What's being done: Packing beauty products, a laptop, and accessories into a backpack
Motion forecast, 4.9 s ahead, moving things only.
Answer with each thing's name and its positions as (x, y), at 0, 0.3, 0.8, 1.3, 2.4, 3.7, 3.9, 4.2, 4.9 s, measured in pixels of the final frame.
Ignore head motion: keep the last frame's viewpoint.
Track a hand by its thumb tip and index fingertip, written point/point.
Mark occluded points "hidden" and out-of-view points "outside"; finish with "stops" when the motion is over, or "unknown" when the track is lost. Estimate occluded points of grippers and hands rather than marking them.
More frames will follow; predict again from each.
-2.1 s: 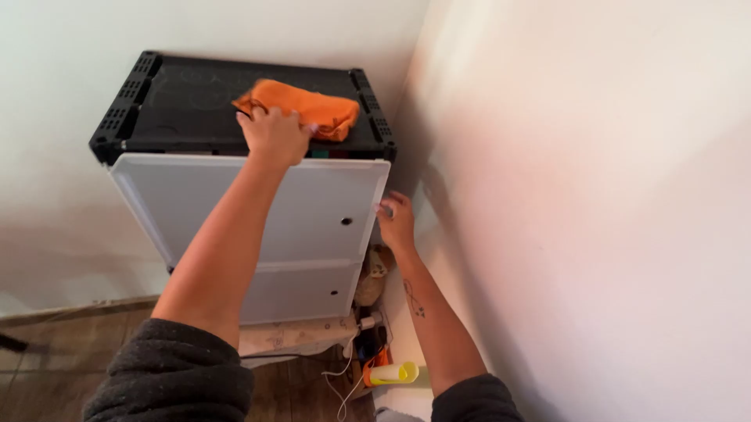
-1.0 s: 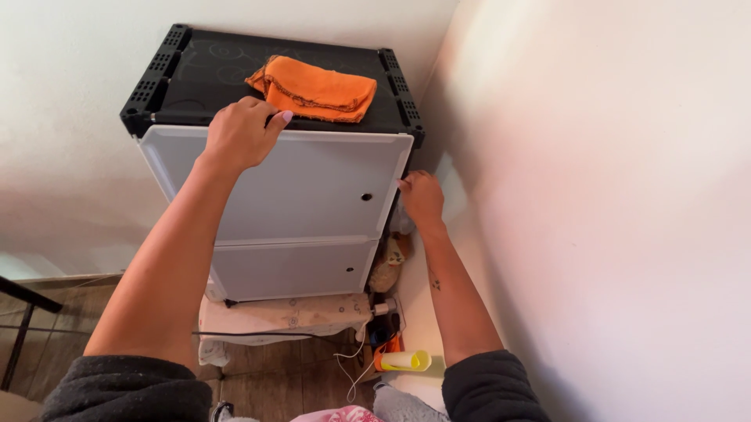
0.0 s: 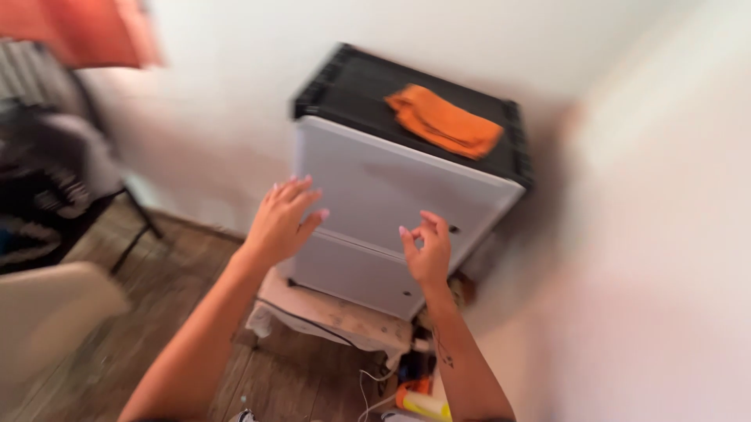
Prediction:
left hand: (324, 216)/(320, 194) (217, 277)/(208, 261) outside outside unknown
right hand: (403, 228)/(414, 241) (312, 241)/(317, 242) (16, 384)/(16, 366) outside unknown

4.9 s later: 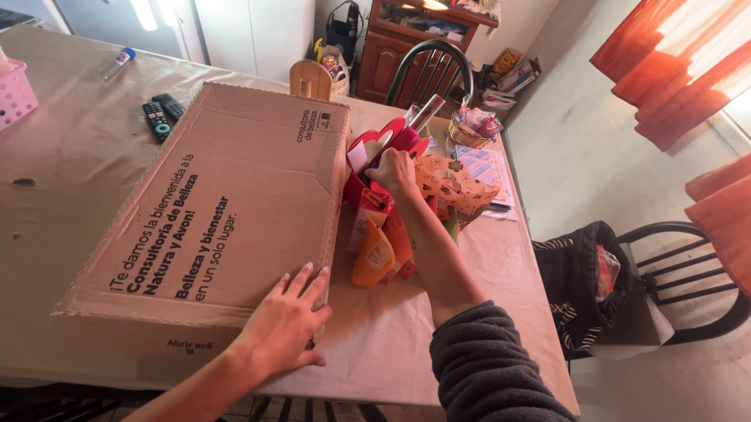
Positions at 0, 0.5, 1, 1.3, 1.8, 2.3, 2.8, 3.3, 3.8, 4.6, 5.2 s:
red flower-shaped organizer: (379, 155) (364, 162) (364, 159) stops
small red carton: (371, 213) (371, 213) (371, 213) (369, 211) (360, 221) (349, 211) (354, 201) stops
yellow-orange refill pouch: (373, 254) (373, 254) (373, 254) (373, 254) (373, 254) (373, 254) (373, 254) (348, 240) stops
coral red refill pouch: (399, 240) (399, 240) (399, 240) (399, 240) (399, 240) (399, 240) (399, 240) (399, 240) (395, 238) (374, 222) (374, 222)
red and white refill pouch: (417, 259) (417, 259) (417, 259) (417, 259) (417, 259) (417, 259) (417, 259) (417, 259) (417, 259) (414, 236) (396, 225)
left hand: (321, 365)/(320, 316) (330, 367)/(321, 314) (339, 364)/(319, 314) (339, 319)/(334, 279) (325, 312)/(325, 285) stops
right hand: (366, 174)/(383, 176) (379, 179)/(378, 172) (376, 183)/(385, 143) (374, 197)/(374, 181) (363, 212)/(365, 193) (344, 210)/(354, 177) (361, 249)/(389, 224) (325, 256)/(336, 246) (369, 271)/(383, 275) (401, 266)/(438, 250) (385, 250)/(403, 234)

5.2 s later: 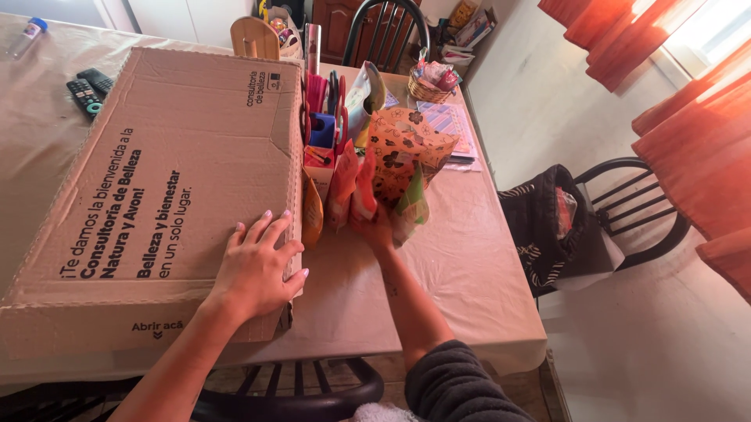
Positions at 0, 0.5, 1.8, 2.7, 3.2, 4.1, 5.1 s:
green refill pouch: (411, 206) (411, 209) (366, 231) (360, 221) stops
red bottle: hidden hidden hidden hidden (429, 180) (455, 151) (333, 234)
left hand: (303, 273)/(297, 252) (304, 277)/(298, 255) (306, 279)/(302, 255) (314, 277)/(311, 245) (379, 246)/(373, 228) (370, 250)/(359, 248) (340, 250)/(315, 245)
right hand: (357, 215)/(374, 196) (378, 243)/(381, 245) (377, 238)/(365, 241) (393, 263)/(402, 239) (442, 194)/(438, 187) (445, 173)/(454, 167) (338, 236)/(326, 211)

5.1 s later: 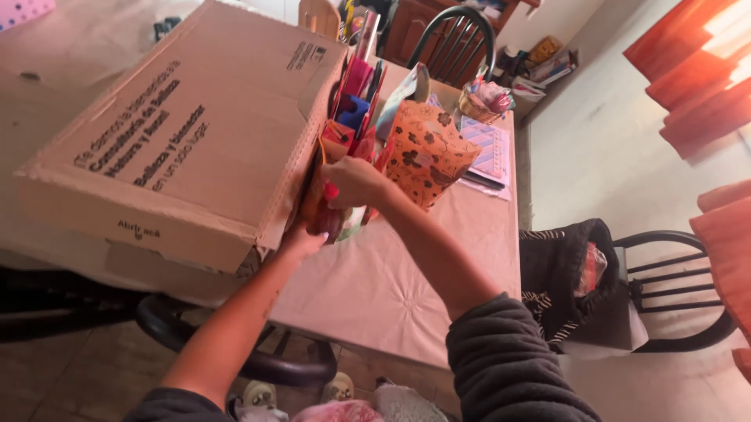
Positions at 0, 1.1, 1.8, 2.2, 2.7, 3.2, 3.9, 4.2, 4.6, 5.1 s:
orange floral bag: (426, 152) (426, 152) (423, 157) (420, 147) (429, 159) (442, 146) (454, 106) (437, 113) (394, 133) (410, 115)
small red gift packet: hidden hidden hidden hidden hidden (396, 170) (397, 167) (437, 197) (451, 190) (458, 192)
left hand: (335, 229)/(314, 218) (371, 255)/(371, 243) (395, 122)/(402, 124) (402, 106)/(401, 114) (447, 130)/(441, 136) (454, 118)/(448, 126) (475, 37)/(471, 53) (448, 52)/(441, 66) (398, 106)/(395, 110) (439, 118)/(443, 104)
right hand: (330, 209)/(325, 182) (428, 198)/(449, 195) (434, 170)/(436, 173) (422, 158)/(425, 161) (435, 161)/(422, 172) (391, 187)/(387, 184) (383, 179)/(391, 155) (429, 210)/(431, 207) (439, 209)/(448, 206) (445, 214)/(454, 211)

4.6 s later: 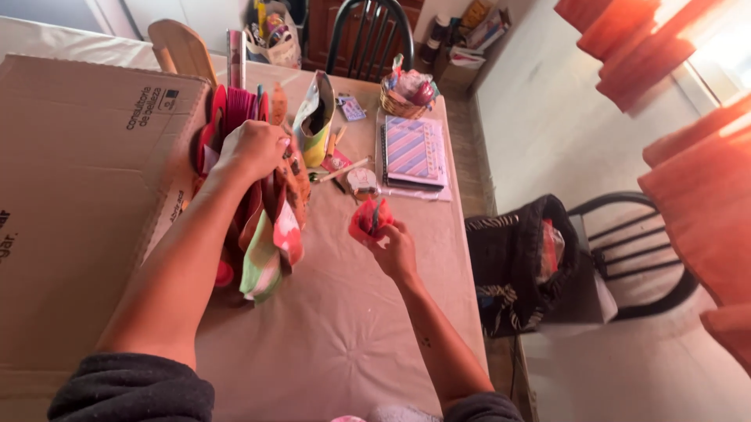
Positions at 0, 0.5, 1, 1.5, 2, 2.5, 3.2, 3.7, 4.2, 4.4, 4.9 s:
orange floral bag: (290, 170) (299, 149) (299, 149) (299, 149) (299, 149) (299, 149) (299, 149) (299, 149) hidden hidden hidden
small red gift packet: (371, 219) (370, 230) (414, 154) (418, 79) (417, 86) (419, 88) (419, 88) (419, 88) hidden hidden hidden
left hand: (284, 141)/(283, 144) (324, 153)/(321, 138) (394, 204)/(388, 167) (367, 170)/(363, 154) (370, 183)/(366, 170) (376, 228)/(373, 219) (376, 299)/(373, 283) (413, 356)/(414, 341) outside outside outside
right hand: (364, 240)/(375, 234) (364, 253)/(375, 248) (411, 174)/(418, 167) (418, 97)/(420, 92) (409, 114)/(418, 98) (401, 207)/(403, 198) (393, 283)/(395, 269) (413, 366)/(421, 348) outside outside outside

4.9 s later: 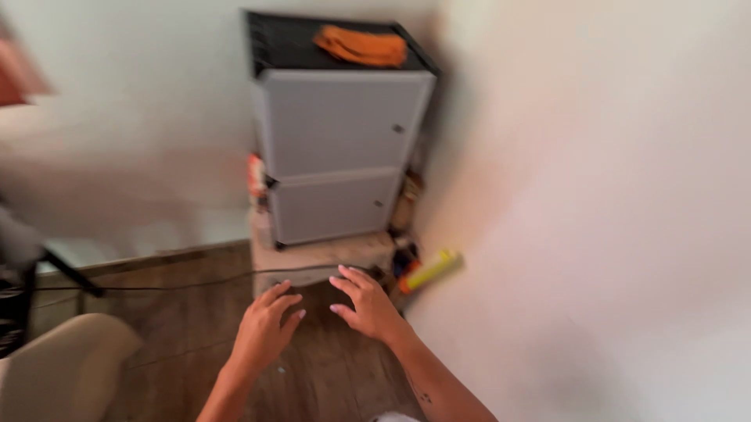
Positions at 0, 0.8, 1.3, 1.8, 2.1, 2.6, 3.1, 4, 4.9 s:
knotted white plastic bag: hidden (420, 150) (420, 150) (420, 150) (420, 150) (413, 138) (445, 106) (453, 112) (306, 15)
left hand: (302, 312)/(301, 296) (409, 274)/(409, 266) (371, 201)/(372, 194) (356, 173)/(356, 168) (366, 167)/(365, 163) (396, 162)/(395, 159) (408, 156)/(408, 154) (444, 133)/(412, 102) (295, 58)/(303, 9)
right hand: (333, 307)/(332, 279) (450, 284)/(454, 268) (429, 189)/(442, 183) (415, 146)/(432, 135) (413, 157)/(416, 131) (407, 143)/(418, 124) (434, 119)/(461, 105) (470, 138)/(474, 112) (426, 119)/(428, 99)

